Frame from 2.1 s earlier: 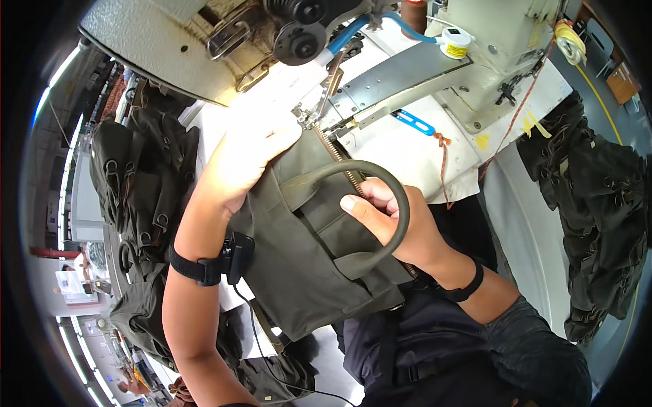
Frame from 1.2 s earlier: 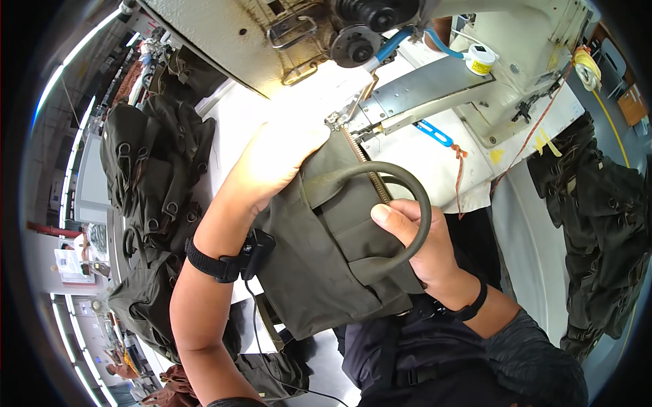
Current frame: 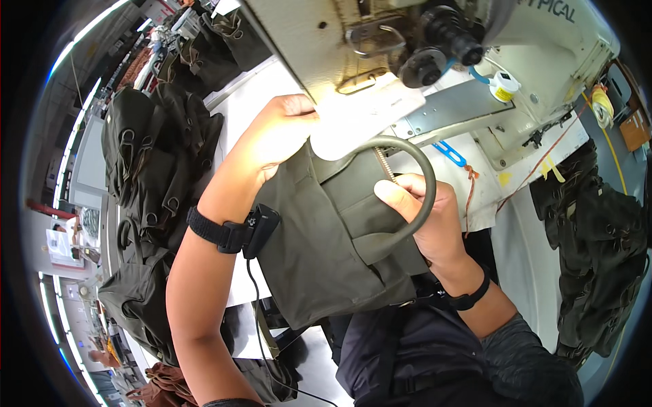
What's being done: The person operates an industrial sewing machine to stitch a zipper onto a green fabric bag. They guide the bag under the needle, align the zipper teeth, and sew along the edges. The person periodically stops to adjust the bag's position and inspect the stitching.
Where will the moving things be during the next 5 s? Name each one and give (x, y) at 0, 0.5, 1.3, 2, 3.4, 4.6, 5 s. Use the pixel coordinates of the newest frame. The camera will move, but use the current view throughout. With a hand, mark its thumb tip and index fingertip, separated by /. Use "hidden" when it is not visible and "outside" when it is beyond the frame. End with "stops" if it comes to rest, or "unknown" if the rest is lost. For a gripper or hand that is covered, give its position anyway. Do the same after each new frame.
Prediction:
olive green zippered bag with handles: (334, 229) (338, 225) (351, 237) (340, 226) (344, 217) (317, 192) (309, 182)
left hand: (326, 116)/(336, 110) (340, 107)/(344, 102) (383, 270)/(399, 270) (385, 273)/(396, 276) (416, 290)/(383, 225) (403, 244)/(374, 186) (394, 227)/(366, 171)
right hand: (377, 187)/(394, 210) (385, 182)/(387, 197) (410, 249)/(407, 270) (410, 259)/(407, 282) (408, 273)/(406, 292) (401, 220)/(399, 248) (393, 205)/(393, 233)

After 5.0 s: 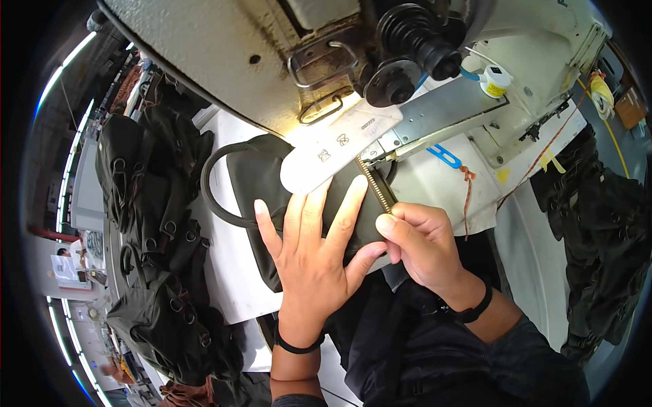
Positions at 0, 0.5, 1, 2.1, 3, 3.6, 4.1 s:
olive green zippered bag with handles: (295, 203) (277, 177) (269, 173) (261, 176) (260, 177) (257, 176) (254, 178)
left hand: (386, 242)/(353, 187) (363, 208)/(330, 163) (358, 203)/(340, 169) (341, 180)/(343, 172) (337, 170)/(339, 162) (334, 171)/(338, 162) (332, 166)/(334, 158)
right hand: (383, 220)/(386, 247) (364, 186)/(366, 211) (364, 162)/(362, 187) (359, 172)/(354, 185) (360, 134)/(368, 155) stops

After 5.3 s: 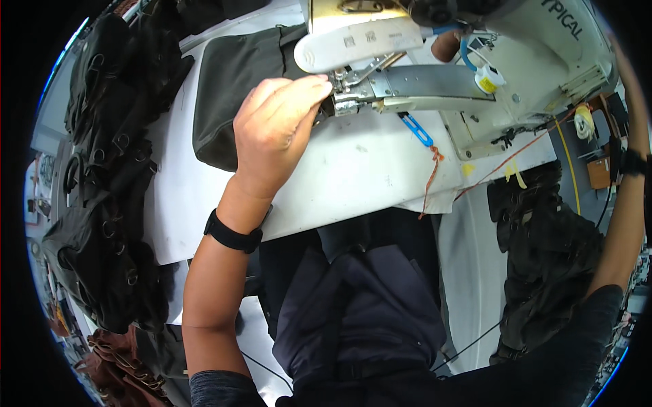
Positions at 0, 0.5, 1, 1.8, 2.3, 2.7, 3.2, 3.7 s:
olive green zippered bag with handles: (236, 92) (241, 85) (241, 85) (241, 83) (258, 90) (257, 100) (298, 163) (296, 200)
metal swing-arm edge guide: (382, 64) (382, 64) (382, 64) (382, 64) (382, 64) (382, 64) (401, 57) (392, 60)
left hand: (315, 99)/(325, 87) (322, 98)/(328, 87) (319, 94)/(327, 84) (316, 97)/(323, 87) (275, 125)/(271, 102) (230, 141)/(224, 115) (270, 184)/(263, 164) (311, 103)/(311, 97)

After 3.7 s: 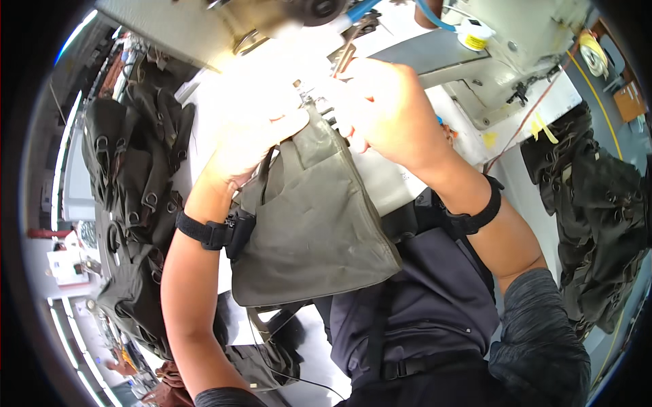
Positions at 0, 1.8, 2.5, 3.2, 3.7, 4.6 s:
olive green zippered bag with handles: (311, 219) (331, 234) (321, 225) (320, 220) (320, 218) (317, 201)
left hand: (298, 123)/(296, 117) (287, 138)/(285, 139) (286, 133)/(285, 133) (315, 132)/(309, 129) (316, 134)/(312, 100) (311, 132)/(310, 80)
right hand: (328, 91)/(331, 100) (327, 152)/(318, 157) (338, 142)/(318, 131) (338, 117)/(347, 118) (328, 112)/(328, 97) (337, 99)/(339, 92)

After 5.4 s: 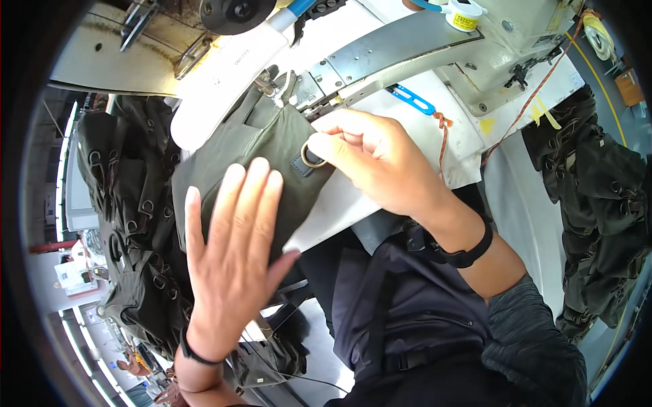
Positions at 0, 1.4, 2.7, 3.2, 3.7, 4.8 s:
olive green zippered bag with handles: (255, 168) (234, 174) (238, 163) (229, 151) (243, 145) (231, 135)
left hand: (290, 254)/(268, 178) (312, 192)/(292, 130) (284, 130)/(278, 129) (267, 103)/(266, 103) (299, 171)/(294, 130) (291, 160)/(286, 123)
right hand: (315, 145)/(314, 149) (324, 134)/(320, 157) (317, 149)/(317, 148) (299, 113)/(326, 129) (317, 140)/(331, 159) (314, 103)/(349, 127)

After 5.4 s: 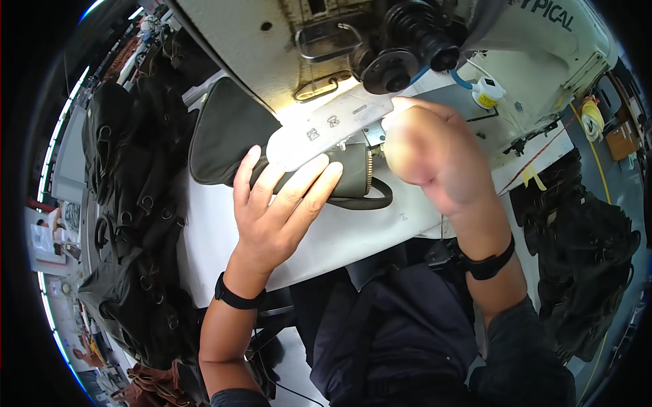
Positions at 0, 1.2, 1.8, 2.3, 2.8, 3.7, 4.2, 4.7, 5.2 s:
olive green zippered bag with handles: (270, 148) (258, 152) (257, 148) (264, 147) (263, 148) (267, 145) (290, 158) (345, 132) (344, 142)
left hand: (317, 192)/(332, 169) (317, 192)/(331, 164) (315, 199)/(336, 162) (320, 192)/(336, 161) (316, 191)/(337, 156) (316, 189)/(338, 154) (364, 215)/(297, 164) (346, 165)/(329, 110) (311, 167)/(323, 148)
right hand: (392, 118)/(380, 127) (359, 141)/(354, 137) (555, 139)/(533, 123) unknown

